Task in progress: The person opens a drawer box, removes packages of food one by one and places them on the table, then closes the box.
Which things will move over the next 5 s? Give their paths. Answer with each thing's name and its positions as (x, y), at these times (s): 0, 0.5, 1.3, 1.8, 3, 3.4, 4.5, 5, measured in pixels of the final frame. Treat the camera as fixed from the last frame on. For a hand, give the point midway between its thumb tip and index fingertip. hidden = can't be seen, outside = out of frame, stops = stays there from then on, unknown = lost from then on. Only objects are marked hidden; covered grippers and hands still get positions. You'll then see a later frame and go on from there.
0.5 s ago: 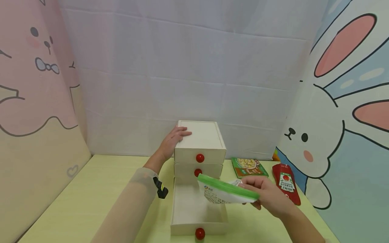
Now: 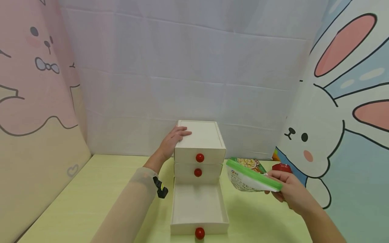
white and green corn starch bag: (251, 178) (254, 181) (253, 196) stops
right hand: (263, 181) (264, 185) (263, 212) (260, 204) (201, 238) (195, 242) (192, 234) (192, 231)

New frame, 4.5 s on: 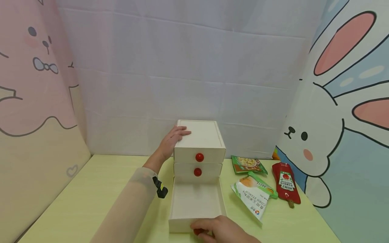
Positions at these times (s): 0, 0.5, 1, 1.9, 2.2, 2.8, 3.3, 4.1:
white drawer with red knob: (197, 207) (197, 204) (198, 200) (197, 193) (197, 191) (196, 187) (195, 184) (191, 182)
right hand: (192, 234) (192, 230) (193, 221) (192, 207) (192, 203) (192, 197) (192, 192) (192, 187)

